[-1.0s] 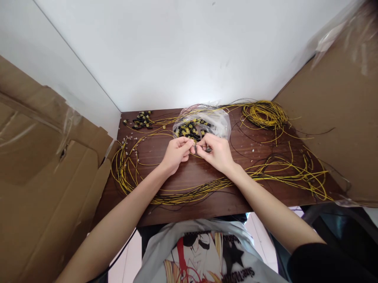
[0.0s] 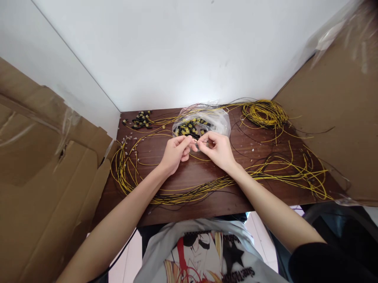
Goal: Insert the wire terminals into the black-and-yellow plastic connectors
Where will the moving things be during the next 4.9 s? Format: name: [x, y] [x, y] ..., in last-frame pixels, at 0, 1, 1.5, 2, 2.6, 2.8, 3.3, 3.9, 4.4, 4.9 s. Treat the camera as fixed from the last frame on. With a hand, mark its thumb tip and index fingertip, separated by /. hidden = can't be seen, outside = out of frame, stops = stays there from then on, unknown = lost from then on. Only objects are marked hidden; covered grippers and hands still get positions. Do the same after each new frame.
left hand: [196, 137]/[196, 145] [198, 142]/[196, 144] stops

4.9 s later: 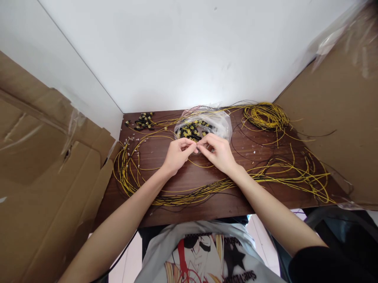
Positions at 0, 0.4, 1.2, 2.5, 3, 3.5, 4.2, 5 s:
left hand: [199, 145]/[197, 147] [197, 144]/[198, 145] [194, 142]/[198, 140] [191, 145]/[198, 141] [191, 145]/[197, 142] [191, 144]/[198, 138] [194, 149]/[201, 147] [194, 149]/[198, 149]
right hand: [200, 146]/[197, 148] [197, 144]/[198, 145] [201, 141]/[201, 143] [204, 135]/[207, 137] [203, 137]/[205, 139] [206, 135]/[208, 138] [206, 133]/[207, 136] [205, 137]/[206, 139]

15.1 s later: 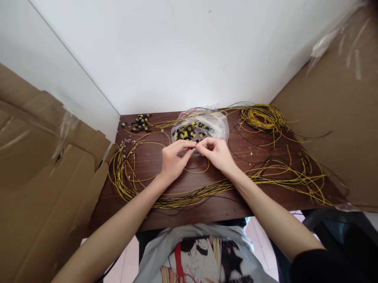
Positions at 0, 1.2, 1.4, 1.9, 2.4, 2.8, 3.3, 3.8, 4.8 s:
left hand: [195, 149]/[197, 146] [195, 150]/[196, 147] [194, 149]/[196, 146] [194, 148]/[195, 144] [194, 148]/[196, 142] [195, 146]/[192, 140] [195, 147]/[193, 143] [193, 145]/[191, 141] [197, 149]/[197, 144]

